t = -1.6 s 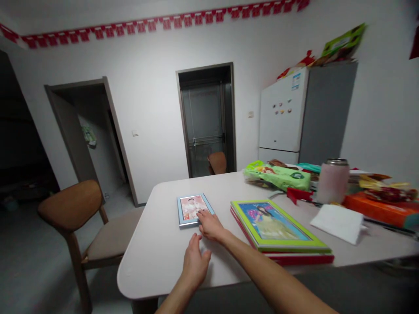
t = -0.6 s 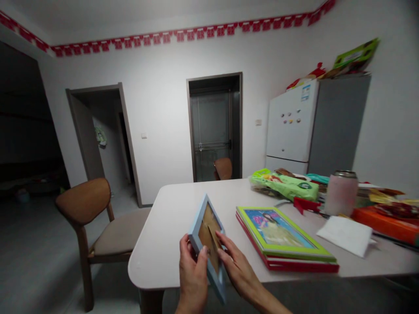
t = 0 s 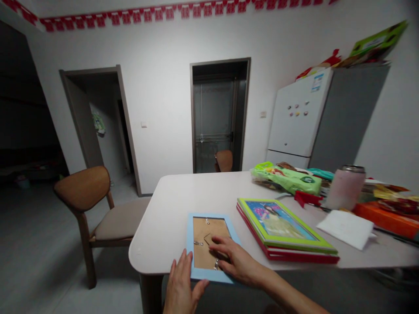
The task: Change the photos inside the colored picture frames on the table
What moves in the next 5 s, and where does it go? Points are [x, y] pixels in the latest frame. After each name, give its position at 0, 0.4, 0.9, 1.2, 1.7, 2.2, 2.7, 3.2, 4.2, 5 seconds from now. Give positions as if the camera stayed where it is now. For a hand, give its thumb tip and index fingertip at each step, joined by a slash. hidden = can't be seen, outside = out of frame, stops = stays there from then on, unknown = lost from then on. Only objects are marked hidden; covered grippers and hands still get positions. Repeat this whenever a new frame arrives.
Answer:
light blue picture frame: [213, 247] [212, 247] [212, 247] [212, 247] [212, 247] [212, 248] [211, 243] [216, 243] [218, 238] hidden
brown backing board with stand: [212, 244] [210, 244] [211, 244] [208, 245] [208, 246] [210, 246] [208, 240] [176, 232] [157, 243] [157, 243]
pink photo with cream insert sheet: hidden hidden hidden hidden hidden hidden hidden [210, 238] [217, 236] [182, 237]
left hand: [201, 280]/[193, 254] [210, 284]/[208, 270] [209, 285]/[208, 266] [209, 288]/[207, 265] [209, 289]/[206, 267] [209, 288]/[205, 267] [208, 272]/[205, 253] [168, 237]/[165, 227] [194, 249]/[191, 231] [165, 245]/[163, 235]
right hand: [222, 264]/[208, 251] [218, 268]/[211, 264] [198, 244]/[196, 243] [200, 231]/[200, 231] [211, 225]/[206, 219] [227, 234]/[222, 235] [224, 248]/[218, 238] [213, 232]/[210, 224] [237, 231]/[235, 216] unknown

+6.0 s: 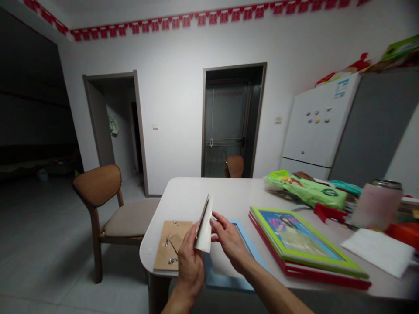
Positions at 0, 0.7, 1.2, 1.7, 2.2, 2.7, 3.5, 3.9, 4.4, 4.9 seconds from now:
brown backing board with stand: [174, 244] [174, 244] [174, 244] [174, 244] [174, 244] [177, 244] [226, 248] stops
pink photo with cream insert sheet: [205, 224] [232, 249] [230, 246] [226, 249] [224, 248] [228, 249] hidden hidden hidden hidden
left hand: [200, 243]/[201, 225] [223, 279]/[217, 255] [223, 282]/[222, 263] [225, 281]/[228, 276] [232, 293]/[231, 276] [164, 275]/[166, 253] [219, 273]/[222, 267] [218, 272]/[221, 272] [227, 301]/[222, 270] [227, 298]/[220, 260]
right hand: [212, 223]/[211, 214] [247, 239]/[237, 231] [244, 234]/[238, 227] [238, 240]/[237, 243] [232, 247]/[226, 243] [182, 265]/[180, 245] [243, 266]/[234, 253] [240, 268]/[231, 259] [240, 252]/[233, 248] [241, 247]/[234, 246]

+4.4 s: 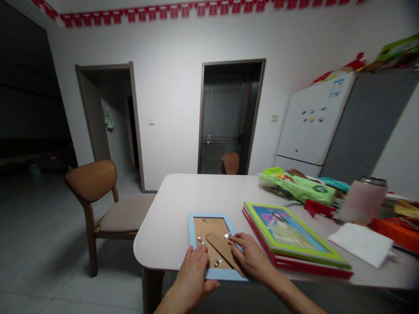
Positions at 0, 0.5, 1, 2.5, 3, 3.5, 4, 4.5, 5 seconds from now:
light blue picture frame: [215, 245] [216, 245] [217, 246] [212, 249] [243, 222] [298, 218] [289, 225] [214, 197] [216, 197]
brown backing board with stand: [214, 242] [215, 243] [215, 243] [211, 248] [226, 213] hidden hidden hidden hidden
pink photo with cream insert sheet: hidden hidden hidden hidden hidden [292, 216] [286, 223] [214, 196] [216, 196]
stack of green and red picture frames: [290, 234] [290, 234] [290, 234] [290, 234] [290, 234] [290, 234] [292, 250] [215, 214] [215, 216]
left hand: [217, 291]/[213, 262] [217, 289]/[212, 253] [215, 288]/[213, 254] [214, 301]/[212, 261] [240, 251]/[229, 241] [272, 232]/[263, 215] [275, 255]/[269, 235] [199, 215]/[199, 206] [208, 196]/[196, 182]
right hand: [231, 245]/[225, 241] [232, 240]/[226, 239] [224, 274]/[214, 269] [206, 218]/[207, 222] [228, 238]/[214, 236] [308, 216]/[299, 211] [318, 234]/[311, 241] [230, 203]/[229, 201] [228, 194]/[233, 175]

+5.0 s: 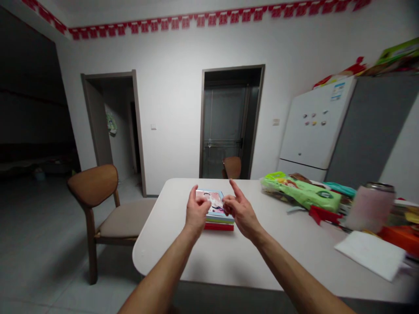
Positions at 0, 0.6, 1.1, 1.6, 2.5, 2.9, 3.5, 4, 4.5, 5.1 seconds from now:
light blue picture frame: [213, 203] [213, 203] [208, 204] [216, 208] [182, 217] [216, 262] [223, 269] [224, 270] [223, 269] [219, 270]
brown backing board with stand: hidden hidden hidden hidden hidden [215, 265] [224, 267] [224, 270] [223, 267] [217, 269]
pink photo with cream insert sheet: [213, 202] [213, 202] [207, 202] [216, 207] [183, 216] hidden hidden hidden hidden hidden
stack of green and red picture frames: [216, 222] [216, 222] [216, 222] [216, 222] [211, 209] stops
left hand: [208, 203]/[196, 187] [194, 178]/[210, 199] [194, 205]/[203, 219] [211, 220]/[209, 217] [165, 224]/[163, 215] [234, 303]/[241, 282] [237, 304]/[238, 280] [204, 272]/[198, 246] [201, 269]/[198, 247] [199, 272]/[198, 247]
right hand: [228, 201]/[233, 181] [240, 183]/[230, 206] [205, 210]/[207, 208] [215, 235]/[210, 220] [218, 217]/[219, 207] [234, 237]/[223, 229] [245, 259]/[240, 244] [240, 256]/[234, 254] [203, 261]/[202, 263] [213, 237]/[210, 236]

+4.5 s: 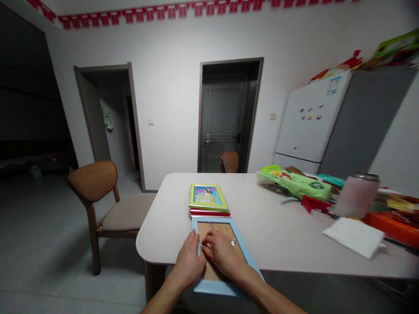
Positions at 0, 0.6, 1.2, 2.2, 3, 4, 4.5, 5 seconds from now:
light blue picture frame: [221, 253] [217, 254] [219, 253] [224, 254] [235, 245] [238, 255] stops
brown backing board with stand: [221, 249] [216, 251] [219, 251] [174, 240] [168, 241] stops
pink photo with cream insert sheet: hidden hidden hidden [224, 250] [227, 236] [203, 250] [203, 250] [200, 235]
left hand: [201, 254]/[198, 234] [199, 256]/[198, 234] [201, 254]/[198, 234] [161, 234]/[160, 237] [265, 284]/[242, 237] [186, 267]/[186, 246] [189, 283]/[199, 250] [187, 256]/[199, 239]
right hand: [203, 246]/[202, 248] [212, 226]/[209, 225] [227, 267]/[222, 250] [245, 248]/[241, 232] [243, 229]/[247, 215] [273, 273]/[261, 253] unknown

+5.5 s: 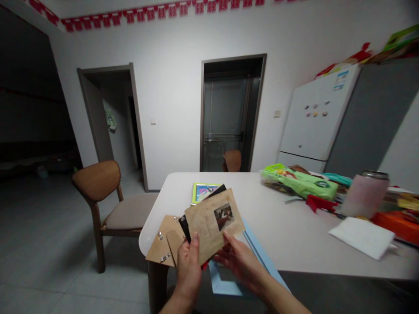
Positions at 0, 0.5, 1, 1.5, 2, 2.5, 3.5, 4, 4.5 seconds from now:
light blue picture frame: [249, 257] [249, 257] [249, 257] [249, 257] [249, 257] [249, 257] [229, 254] stops
brown backing board with stand: [167, 241] [167, 241] [167, 241] [167, 241] [167, 241] [173, 237] [229, 251] stops
pink photo with cream insert sheet: [214, 224] [231, 247] [235, 247] [231, 251] [227, 252] [232, 250] hidden hidden hidden
left hand: [197, 233]/[203, 230] [214, 249]/[214, 236] [232, 294]/[219, 256] [241, 309]/[228, 265] [211, 292]/[206, 251] [167, 263]/[168, 242] [241, 295]/[230, 264] [236, 307]/[226, 271] [235, 304]/[224, 260]
right hand: [223, 233]/[218, 233] [242, 238]/[237, 222] [243, 239]/[233, 229] [241, 239]/[244, 236] [216, 239]/[214, 233] [187, 261]/[181, 236] [255, 275]/[243, 262] [247, 245]/[240, 244] [249, 245]/[243, 249]

